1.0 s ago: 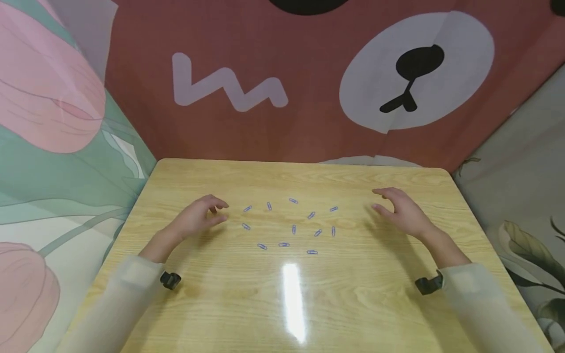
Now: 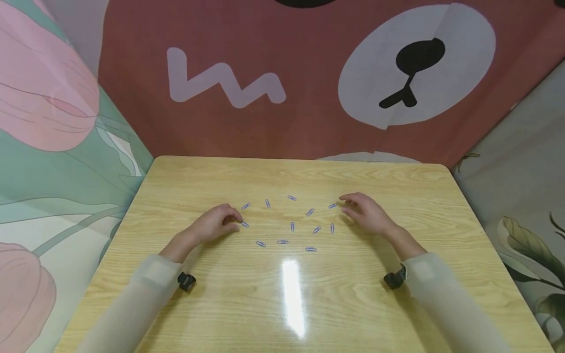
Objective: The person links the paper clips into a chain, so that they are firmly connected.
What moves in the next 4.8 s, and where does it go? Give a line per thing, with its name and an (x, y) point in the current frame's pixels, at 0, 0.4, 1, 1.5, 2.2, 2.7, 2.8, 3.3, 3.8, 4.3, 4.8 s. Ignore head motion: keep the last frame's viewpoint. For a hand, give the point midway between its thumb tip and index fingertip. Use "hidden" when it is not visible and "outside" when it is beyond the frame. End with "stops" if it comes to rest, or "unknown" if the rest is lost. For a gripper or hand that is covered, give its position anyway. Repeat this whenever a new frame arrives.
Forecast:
blue paper clip: (245, 225) (244, 224) (241, 224) (243, 224) (242, 225) (241, 222) (241, 221) (243, 218) (245, 215) (245, 211) (246, 209)
left hand: (242, 225) (242, 226) (242, 226) (242, 225) (241, 226) (241, 222) (241, 221) (244, 218) (244, 214) stops

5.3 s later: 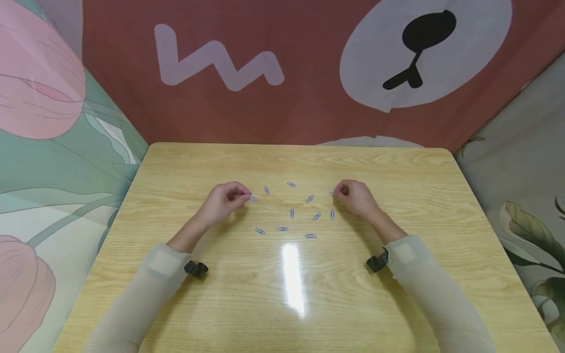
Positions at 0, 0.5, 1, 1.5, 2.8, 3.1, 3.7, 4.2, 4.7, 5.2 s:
blue paper clip: (252, 198) (265, 191) (276, 187) (281, 186) (290, 187) stops
blue paper clip: (332, 193) (318, 185) (308, 191) (299, 189) (295, 189) (295, 189) (296, 188) (297, 186) stops
left hand: (252, 197) (261, 189) (273, 185) (278, 184) (288, 184) (288, 184) (288, 185) (287, 184) (292, 188) (291, 190)
right hand: (338, 193) (324, 187) (313, 192) (305, 191) (300, 191) (300, 191) (301, 191) (304, 187) stops

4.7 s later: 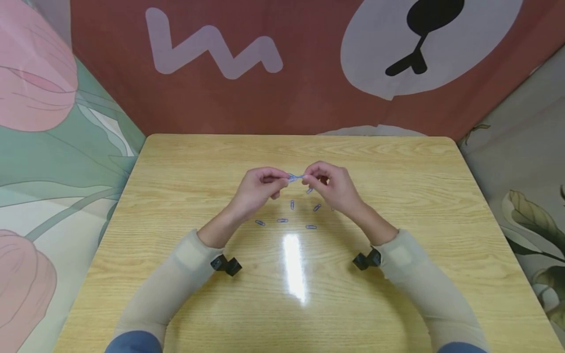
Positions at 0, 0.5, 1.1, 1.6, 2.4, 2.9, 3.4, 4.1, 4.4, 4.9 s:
blue paper clip: (299, 176) (299, 176) (297, 179) (297, 180) (296, 181) (294, 182) (290, 181) (288, 184) stops
right hand: (306, 178) (306, 179) (303, 181) (302, 181) (300, 182) (309, 179) (319, 183) (333, 201) stops

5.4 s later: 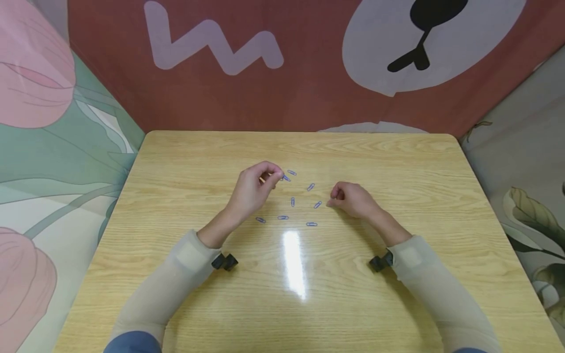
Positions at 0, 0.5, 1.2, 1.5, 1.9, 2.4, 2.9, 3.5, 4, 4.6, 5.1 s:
blue paper clip: (331, 201) (331, 203) (329, 197) (330, 190) (328, 185) (322, 180) (307, 177) (295, 178) (295, 178) (295, 182) (296, 184)
right hand: (333, 201) (335, 204) (335, 197) (336, 192) (336, 187) (330, 182) (313, 181) (301, 182) (301, 182) (302, 185) (303, 188)

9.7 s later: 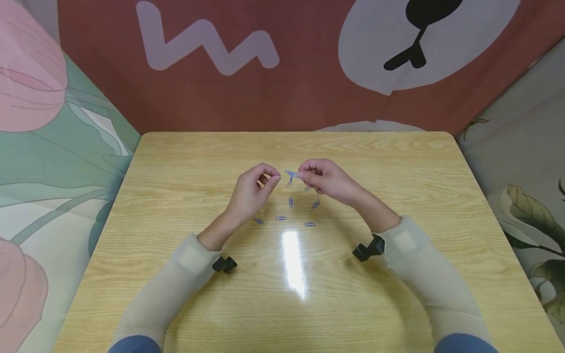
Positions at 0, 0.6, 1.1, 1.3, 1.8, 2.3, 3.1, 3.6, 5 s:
right hand: (302, 178) (299, 177) (299, 177) (299, 178) (298, 176) (300, 175) (302, 171) (310, 177) (318, 205)

